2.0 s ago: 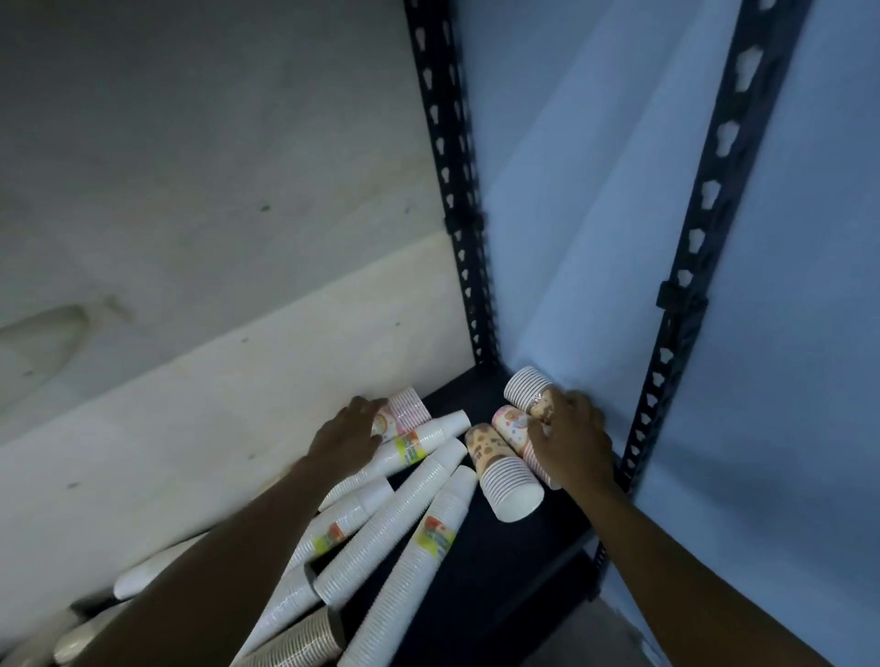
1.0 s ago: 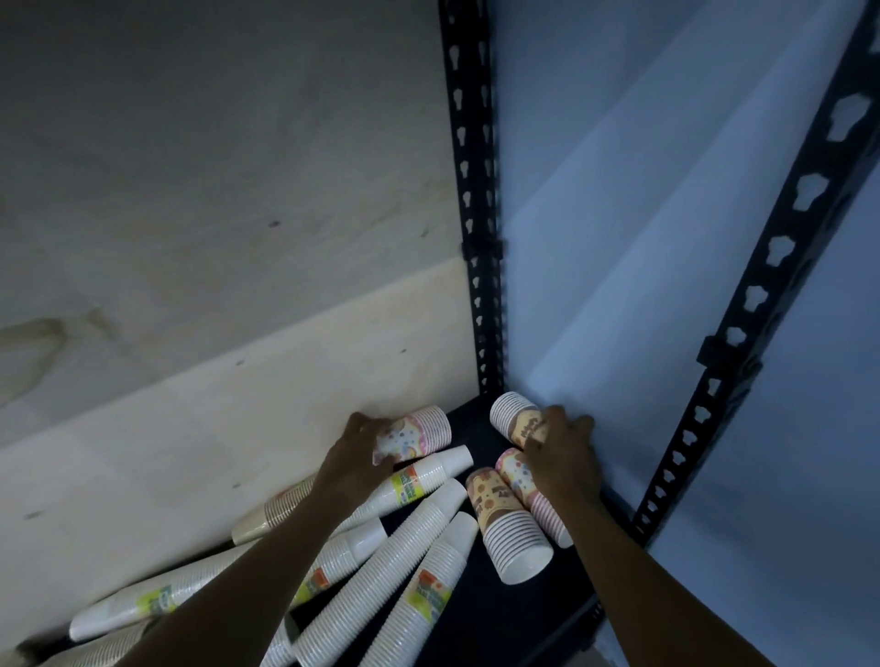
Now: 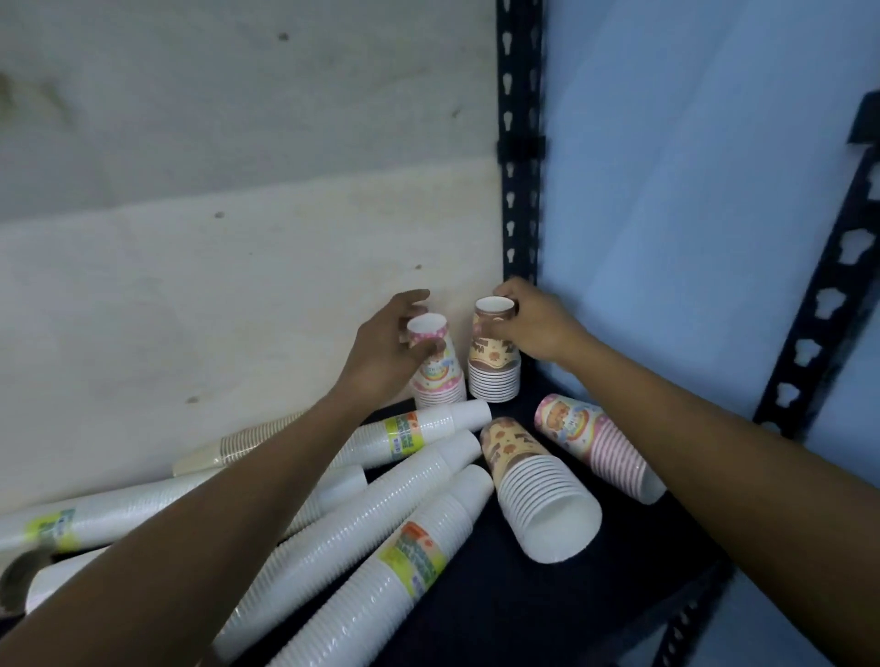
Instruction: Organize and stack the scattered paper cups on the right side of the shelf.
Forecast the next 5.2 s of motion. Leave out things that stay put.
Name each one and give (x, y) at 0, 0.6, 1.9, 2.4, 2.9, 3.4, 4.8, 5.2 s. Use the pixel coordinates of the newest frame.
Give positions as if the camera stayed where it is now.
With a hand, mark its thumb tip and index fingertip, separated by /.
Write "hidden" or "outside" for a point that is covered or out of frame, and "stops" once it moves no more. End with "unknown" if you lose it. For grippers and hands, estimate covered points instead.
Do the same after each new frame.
brown patterned cup stack: (539, 490) (539, 490) (558, 520) (532, 411) (549, 385) (547, 391) (549, 436) (549, 436)
pink patterned cup stack: (600, 447) (600, 447) (617, 465) (623, 384) (605, 399) (601, 406) (620, 441) (620, 441)
left hand: (438, 344)/(426, 296) (431, 347)/(405, 300) (598, 488)/(538, 459) (553, 431)/(498, 343) (576, 418)/(521, 347) (564, 426)/(518, 355) (389, 442)/(380, 399) (398, 452)/(398, 411)
right hand: (477, 331)/(493, 305) (470, 342)/(499, 322) (589, 465)/(623, 432) (607, 414)/(644, 368) (590, 431)/(628, 379) (583, 445)/(620, 396) (454, 436)/(463, 404) (440, 439)/(466, 415)

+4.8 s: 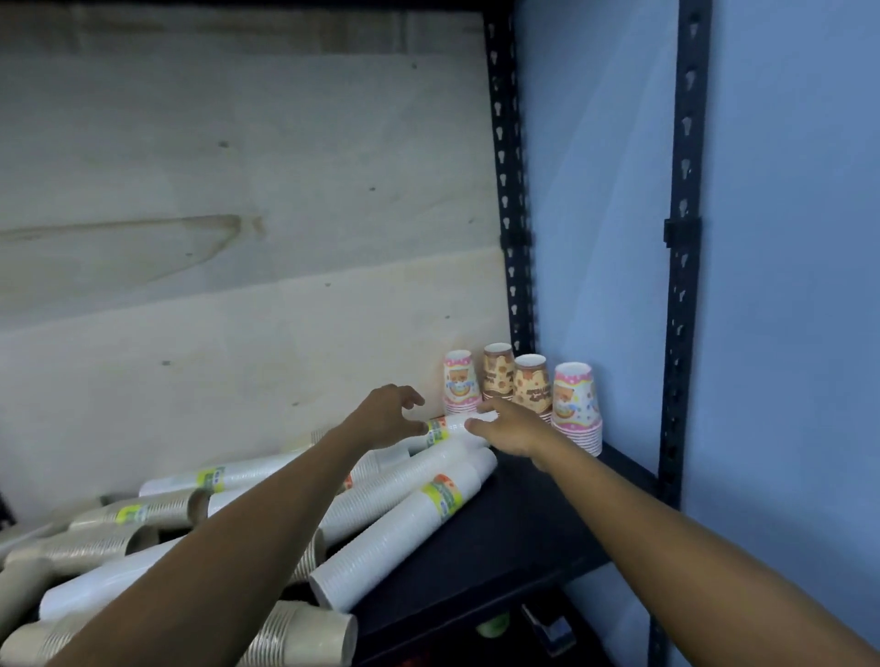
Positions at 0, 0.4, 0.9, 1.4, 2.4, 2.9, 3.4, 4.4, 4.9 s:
white cup sleeve: (426, 436) (417, 427) (399, 387) (346, 324) (382, 362) (384, 364) (376, 361) stops
white cup sleeve: (399, 488) (394, 476) (396, 432) (408, 351) (398, 357) (394, 358) (380, 369) stops
white cup sleeve: (360, 472) (360, 472) (360, 472) (360, 472) (360, 472) (360, 472) (360, 472) (313, 491) (334, 415)
white cup sleeve: (403, 529) (403, 529) (403, 529) (403, 529) (403, 529) (403, 529) (403, 529) (391, 535) (422, 452)
left hand: (426, 429)/(420, 403) (432, 443)/(432, 418) (424, 402)/(420, 371) (373, 326)/(352, 307) (406, 370)/(379, 350) (396, 384)/(370, 359) (372, 449)/(364, 421) (363, 489)/(360, 450) (383, 414)/(371, 381)
right hand: (468, 419)/(476, 405) (460, 429)/(480, 420) (459, 375)/(477, 364) (431, 287)/(448, 259) (408, 314)/(423, 294) (406, 317)/(425, 297) (434, 394)/(452, 369) (401, 477)/(426, 466) (432, 410)/(438, 379)

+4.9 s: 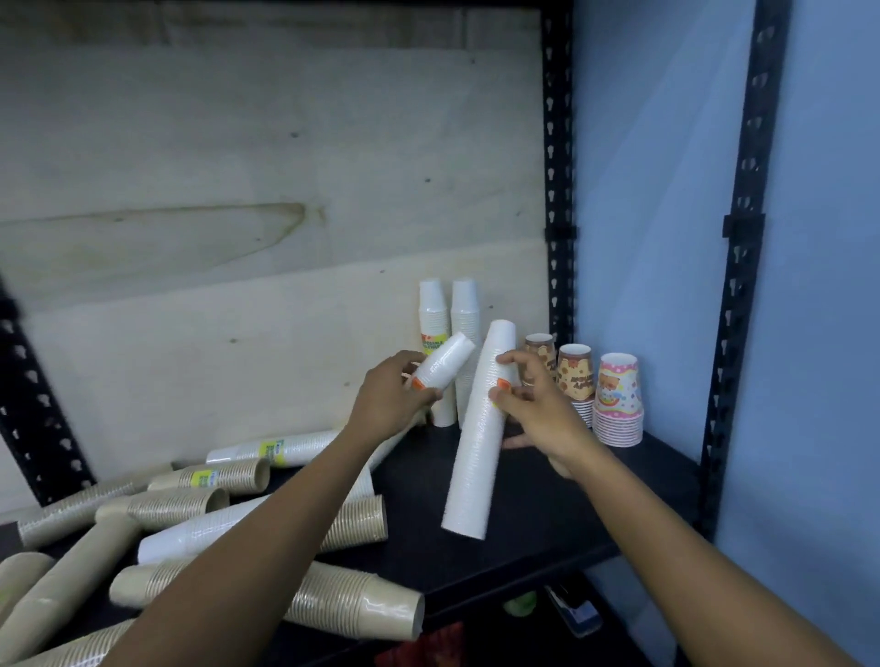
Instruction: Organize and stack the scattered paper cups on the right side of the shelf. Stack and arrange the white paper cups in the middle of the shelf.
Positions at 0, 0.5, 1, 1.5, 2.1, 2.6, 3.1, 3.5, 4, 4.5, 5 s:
white cup sleeve: (417, 388) (438, 373) (463, 367) stops
white cup sleeve: (481, 429) (507, 365) (508, 362) (505, 361) stops
white cup sleeve: (213, 531) (213, 531) (213, 531) (213, 531) (213, 531) (213, 531) (213, 531) (213, 531) (250, 519) (245, 479) (282, 431)
white cup sleeve: (279, 450) (279, 450) (279, 450) (279, 450) (279, 450) (279, 450) (279, 450) (286, 452) (285, 452) (295, 394) (387, 373)
left hand: (441, 394)/(428, 363) (444, 346)/(420, 332) (472, 352)/(446, 330) (477, 356)/(447, 328) (425, 367)/(397, 340) (331, 445)/(318, 421) (250, 506)/(243, 477) (225, 533)/(231, 497) (208, 545)/(229, 498) (215, 470)/(235, 411) (288, 383)/(240, 338)
right hand: (492, 391)/(498, 362) (505, 358)/(524, 327) (501, 367)/(515, 336) (502, 379)/(514, 347) (499, 394)/(517, 357) (413, 426)/(422, 404) (329, 448)/(338, 428) (303, 455)/(302, 418) (313, 456)/(303, 429) (318, 413)/(314, 375) (397, 406)/(407, 357)

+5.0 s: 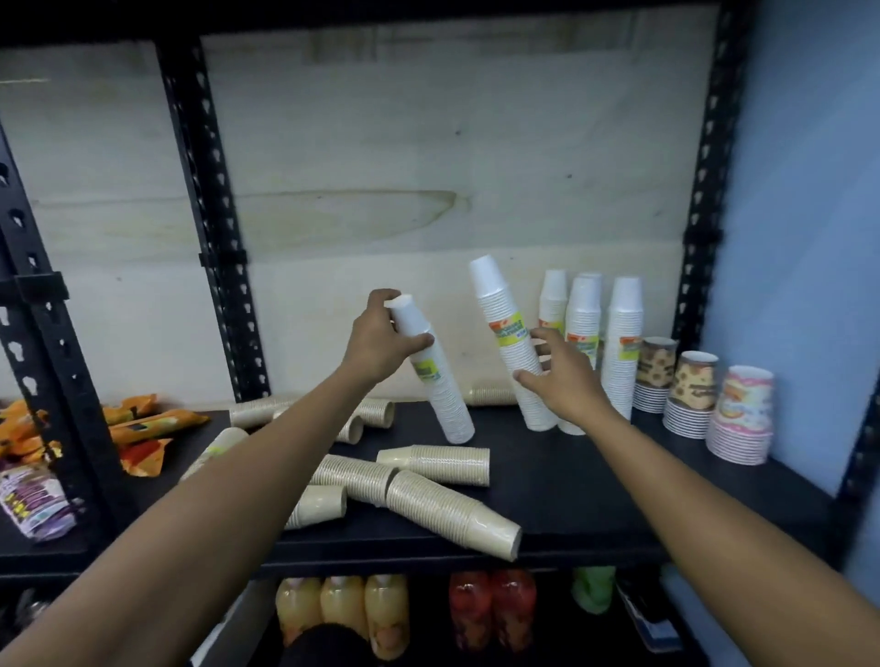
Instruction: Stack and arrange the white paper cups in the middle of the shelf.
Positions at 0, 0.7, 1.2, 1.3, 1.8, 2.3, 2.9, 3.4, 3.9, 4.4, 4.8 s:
white cup sleeve: (432, 369) (544, 352) (548, 351) (548, 351) (547, 353) (545, 345) stops
white cup sleeve: (513, 342) (646, 367) (644, 370) (637, 371) (634, 371) (639, 366) stops
brown cup sleeve: (371, 411) (371, 411) (371, 411) (371, 411) (371, 411) (371, 411) (371, 411) (371, 411) (355, 405) (359, 400) (386, 375)
brown cup sleeve: (488, 395) (488, 395) (488, 395) (488, 395) (488, 395) (488, 395) (488, 395) (488, 395) (480, 387) (476, 387) (469, 358)
left hand: (431, 338)/(399, 297) (550, 313)/(524, 276) (559, 315)/(536, 276) (559, 316)/(537, 278) (556, 337)/(538, 313) (544, 331)/(517, 302) (402, 350)/(396, 336) (366, 389)/(366, 378) (351, 405)/(359, 394) (341, 400)/(355, 389) (381, 363)/(388, 346)
right hand: (515, 374)/(529, 334) (633, 400)/(655, 365) (632, 404)/(657, 370) (628, 407)/(650, 372) (628, 412)/(644, 383) (643, 394)/(664, 364) (519, 353)/(521, 336) (465, 380)/(469, 358) (468, 405)/(459, 376) (475, 403)/(458, 380) (473, 366)/(475, 330)

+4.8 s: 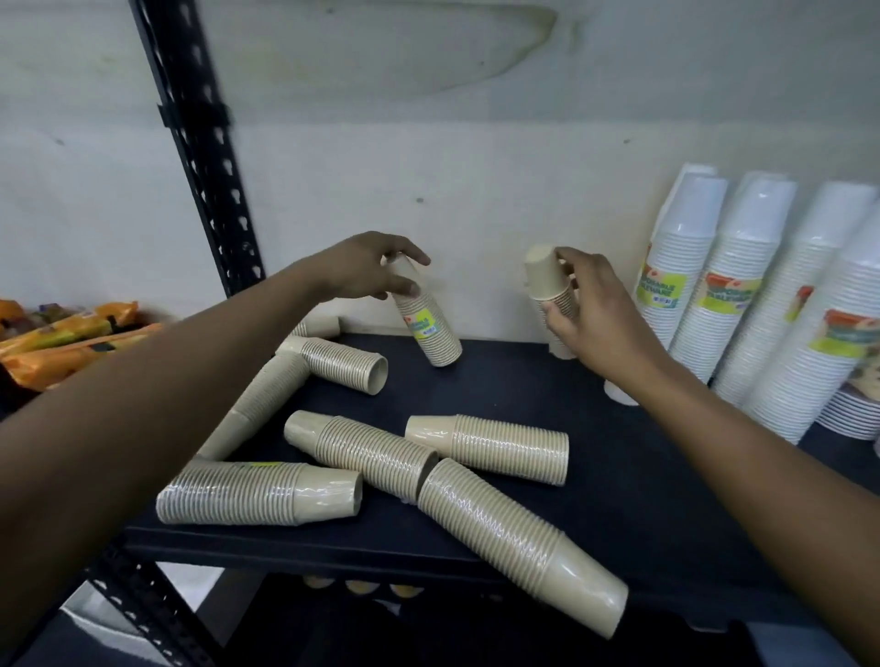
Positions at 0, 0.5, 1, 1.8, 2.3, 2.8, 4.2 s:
brown cup sleeve: (424, 314) (532, 286) (549, 311) (536, 296) stops
brown cup sleeve: (553, 300) (608, 329) (599, 363) stops
brown cup sleeve: (523, 545) (523, 545) (523, 545) (523, 545) (523, 545) (528, 555) (525, 349)
brown cup sleeve: (488, 446) (488, 446) (488, 446) (488, 446) (488, 446) (504, 446) (643, 370)
left hand: (416, 291)/(427, 267) (531, 269)/(518, 228) (558, 293)/(556, 251) (523, 301)/(495, 245) (483, 421)/(484, 353) (502, 572)/(518, 470) (525, 367)/(496, 337)
right hand: (548, 308)/(558, 255) (616, 329)/(651, 267) (611, 363)/(639, 316) (603, 381)/(634, 329) (537, 405)/(536, 361) (473, 440)/(464, 389) (642, 394)/(673, 333)

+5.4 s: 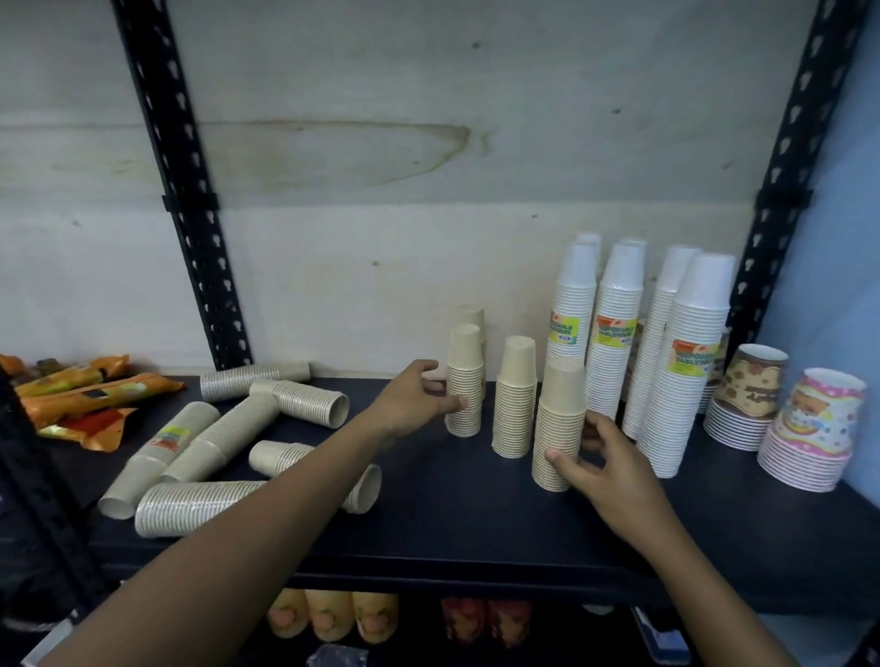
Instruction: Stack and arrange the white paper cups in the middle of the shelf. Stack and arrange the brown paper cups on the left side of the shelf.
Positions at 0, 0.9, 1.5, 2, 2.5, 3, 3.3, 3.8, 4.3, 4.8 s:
brown cup sleeve: (465, 381) (447, 361) stops
brown cup sleeve: (220, 440) (220, 440) (231, 430) (236, 419) (276, 349) (386, 349) (406, 355) stops
brown cup sleeve: (300, 400) (300, 400) (285, 395) (316, 377) (359, 323) (430, 385) (435, 403) (436, 403) (412, 401) (412, 401)
left hand: (465, 402)/(439, 366) (228, 429)/(214, 399) (231, 465)/(226, 411) (242, 435)/(236, 396) (282, 347)/(273, 317) (394, 335)/(370, 316) (416, 342)/(392, 322) (412, 349)/(391, 321) (287, 356)/(272, 336) (198, 436)/(173, 401)
right hand: (548, 456)/(567, 410) (393, 387)/(394, 374) (287, 415)/(297, 376) (325, 399)/(333, 357) (363, 355)/(379, 291) (419, 417)/(442, 363) (423, 435)/(452, 384) (421, 441)/(453, 389) (417, 373)/(437, 342) (276, 388)/(286, 356)

